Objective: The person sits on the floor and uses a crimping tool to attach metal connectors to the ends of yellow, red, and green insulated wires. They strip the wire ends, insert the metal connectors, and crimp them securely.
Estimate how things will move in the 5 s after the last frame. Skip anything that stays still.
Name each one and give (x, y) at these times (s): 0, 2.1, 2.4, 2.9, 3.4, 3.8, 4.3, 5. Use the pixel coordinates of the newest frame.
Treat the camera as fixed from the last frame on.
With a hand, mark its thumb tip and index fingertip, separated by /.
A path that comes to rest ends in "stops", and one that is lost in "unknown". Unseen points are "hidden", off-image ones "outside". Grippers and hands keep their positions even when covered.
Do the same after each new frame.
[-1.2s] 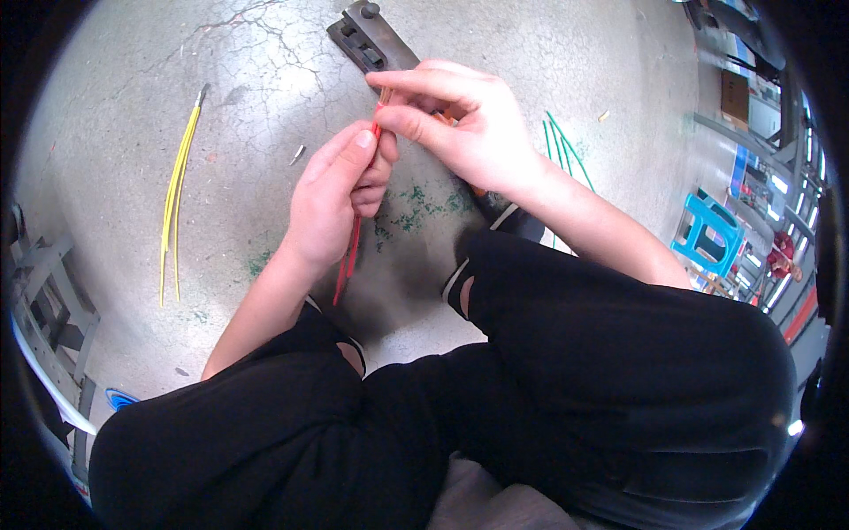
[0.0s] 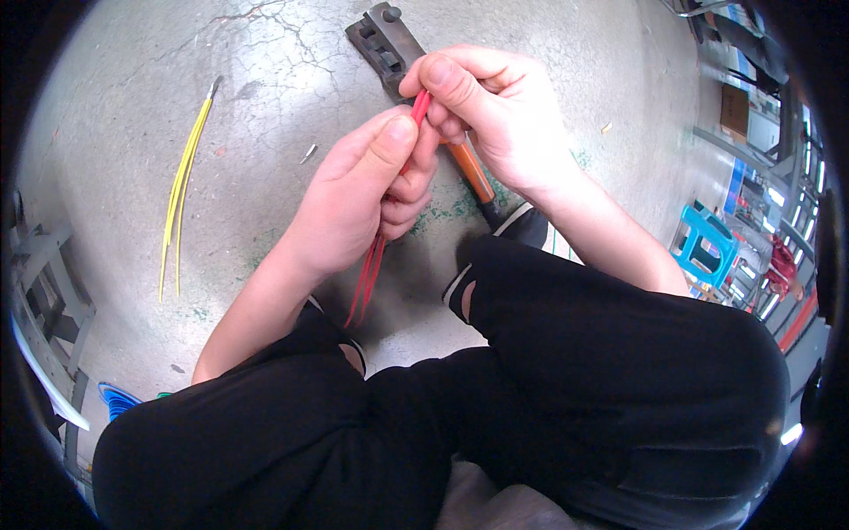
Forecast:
bundle of red wires: (387, 212) (410, 153) (408, 135) (410, 120) (421, 107) (186, 246) (228, 86) (169, 20)
left hand: (406, 113)/(419, 161) (388, 143)/(389, 227) (387, 139)/(396, 209) (401, 129)/(409, 188) (417, 133)/(409, 135) (351, 71)/(363, 92) outside unknown
right hand: (421, 70)/(400, 95) (446, 118)/(397, 147) (441, 100)/(376, 126) (440, 82)/(387, 102) (446, 83)/(428, 74) (415, 38)/(388, 4) unknown

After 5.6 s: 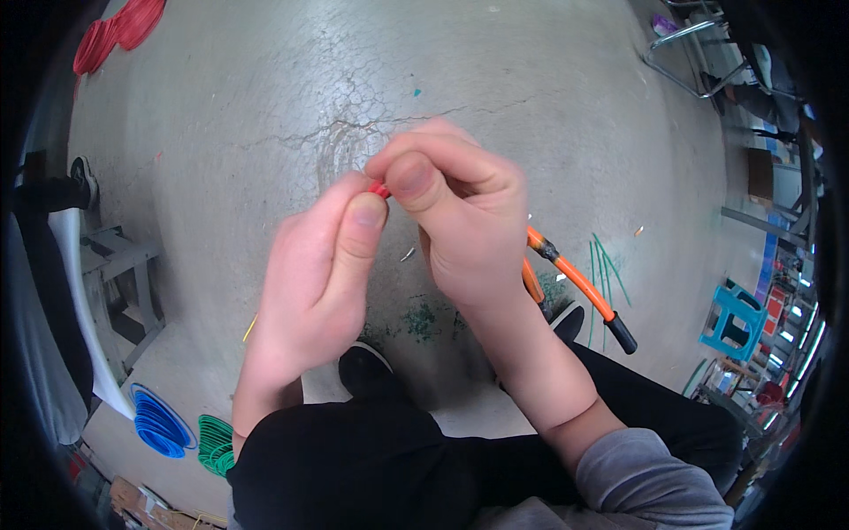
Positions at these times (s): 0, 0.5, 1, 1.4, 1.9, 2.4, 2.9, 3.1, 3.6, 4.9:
bundle of red wires: (379, 192) (321, 203) (324, 207) (355, 223) (353, 227) (365, 243) (378, 250) (367, 266) (342, 307) (401, 233)
small metal connector: (409, 253) (409, 253) (398, 209) (380, 131) (404, 152) (371, 203) (381, 183) (383, 195) (374, 185) (402, 217)
left hand: (368, 199)/(381, 202) (314, 212)/(330, 251) (308, 214)/(330, 261) (341, 232)/(373, 257) (335, 232)/(355, 288) (329, 242)/(364, 305) (351, 239)/(364, 312) (360, 239)/(369, 316) (347, 238)/(378, 309) (386, 244)/(401, 241)
right hand: (387, 167)/(369, 168) (419, 260)/(411, 251) (398, 228)/(398, 221) (410, 121)/(375, 127) (445, 103)/(391, 130) (396, 140)/(370, 209) (369, 188)/(362, 230) (354, 211)/(366, 243) (360, 190)/(357, 248) (411, 212)/(369, 222)

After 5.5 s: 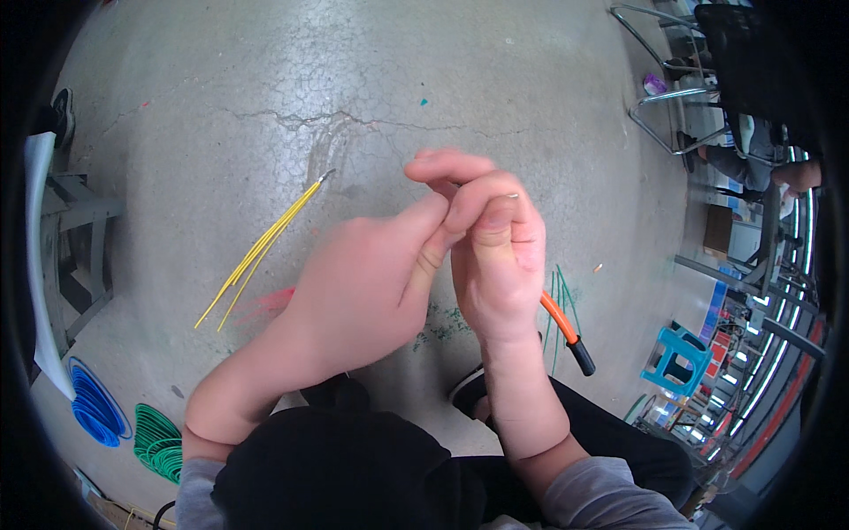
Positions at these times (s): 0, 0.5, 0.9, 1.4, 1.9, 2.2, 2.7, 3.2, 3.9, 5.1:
bundle of red wires: (285, 299) (318, 255) (374, 272) (557, 308) (402, 300) (404, 301) (490, 292) (395, 295) (350, 258) (364, 265)
small metal connector: (512, 197) (479, 213) (498, 235) (570, 300) (537, 263) (526, 278) hidden hidden (453, 199) hidden
orange-handled crimping tool: (554, 314) (554, 314) (554, 314) (554, 314) (554, 314) (554, 314) (554, 314) (554, 314) (482, 248) (483, 249)
left hand: (458, 237)/(442, 242) (437, 234)/(423, 233) (467, 253)/(445, 269) (554, 309)/(523, 326) (514, 279)/(496, 283) (498, 295)/(495, 281) (481, 301)/(478, 297) (448, 291)/(446, 281) (406, 230)/(401, 229) (426, 234)/(424, 229)
right hand: (501, 208)/(438, 218) (492, 217)/(496, 215) (521, 238)/(535, 234) (594, 308)/(593, 307) (561, 277)/(563, 274) (537, 287)/(544, 285) (532, 291)/(539, 285) (502, 285)/(502, 274) (578, 316)/(566, 327) (541, 353)/(534, 355)

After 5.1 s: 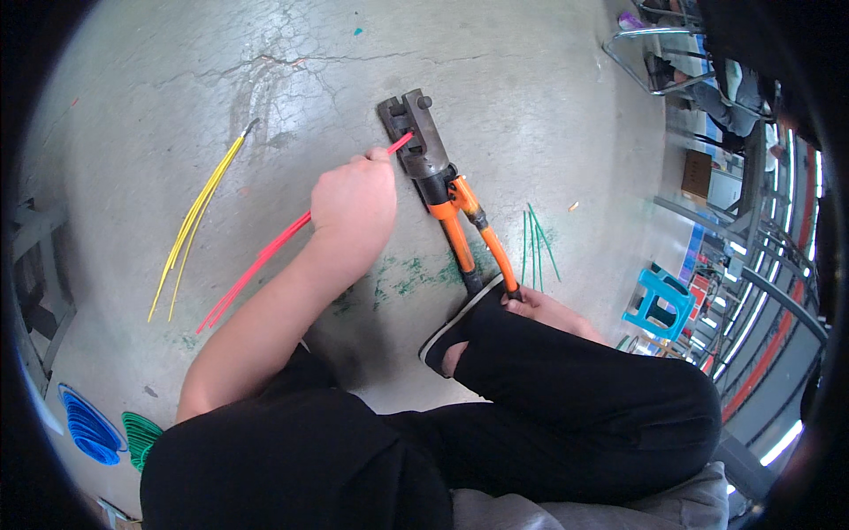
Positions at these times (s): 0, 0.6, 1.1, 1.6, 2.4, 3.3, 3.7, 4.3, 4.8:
bundle of red wires: (302, 221) (297, 223) (295, 225) (296, 223) (291, 222) (286, 216) (292, 218) (294, 199) (295, 190)
left hand: (369, 178)/(367, 172) (365, 178)/(363, 175) (364, 179)/(362, 176) (366, 179)/(363, 175) (365, 177)/(362, 175) (364, 173)/(361, 172) (374, 166)/(370, 165) (381, 154)/(379, 153) (385, 152)/(381, 150)
right hand: (518, 302)/(510, 304) (582, 311)/(575, 310) (599, 301)/(574, 301) (567, 310)/(557, 307) (592, 298)/(584, 301) (574, 310)/(566, 317) (568, 275)/(565, 295) (535, 275)/(531, 300) (512, 283)/(504, 300)

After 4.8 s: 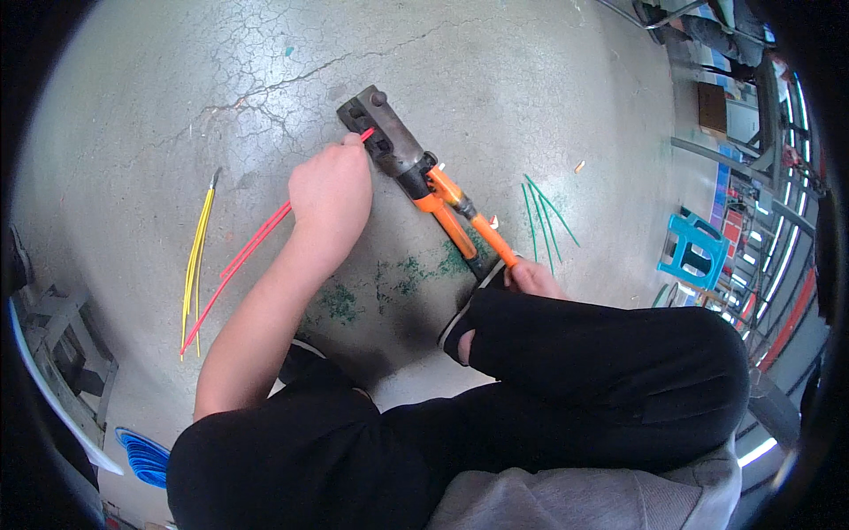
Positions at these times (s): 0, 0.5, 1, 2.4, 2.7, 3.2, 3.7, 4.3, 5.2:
bundle of red wires: (271, 224) (264, 227) (264, 232) (255, 225) (263, 227) (268, 219) (257, 216) (253, 219) (251, 232)
left hand: (347, 162)/(345, 160) (346, 161)/(343, 160) (341, 162)/(339, 161) (340, 160)/(338, 159) (348, 157)/(343, 153) (352, 153)/(348, 150) (344, 153)/(340, 152) (348, 149)/(344, 145) (290, 212)/(290, 206)
right hand: (519, 262)/(514, 280) (525, 262)/(526, 280) (557, 252)/(563, 273) (532, 266)/(535, 280) (516, 267)/(519, 280) (552, 259)/(565, 280) (527, 286)/(536, 284) (513, 264)/(519, 267) (424, 135)/(437, 156)

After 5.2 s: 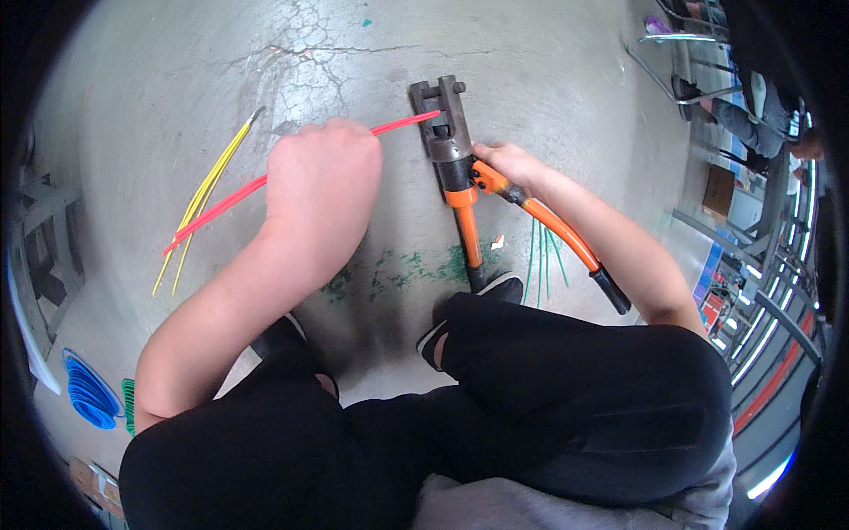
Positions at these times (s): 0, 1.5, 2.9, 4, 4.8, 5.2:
bundle of red wires: (292, 167) (308, 188) (333, 225) (230, 207) (270, 163) (270, 163)
small metal connector: hidden hidden (462, 157) (307, 98) (316, 106) (316, 106)
bundle of short green wires: (543, 254) (543, 254) (543, 254) (543, 254) (547, 265) (595, 266)
left hand: (340, 161)/(341, 156) (344, 169)/(333, 177) (304, 239)/(305, 245) (304, 164)/(299, 146) (476, 299)/(464, 296) (507, 295)/(488, 302)
right hand: (469, 141)/(471, 165) (471, 141)/(468, 169) (476, 156)/(457, 160) (540, 256)/(567, 235) (529, 269)/(533, 268) (583, 253)/(579, 253)

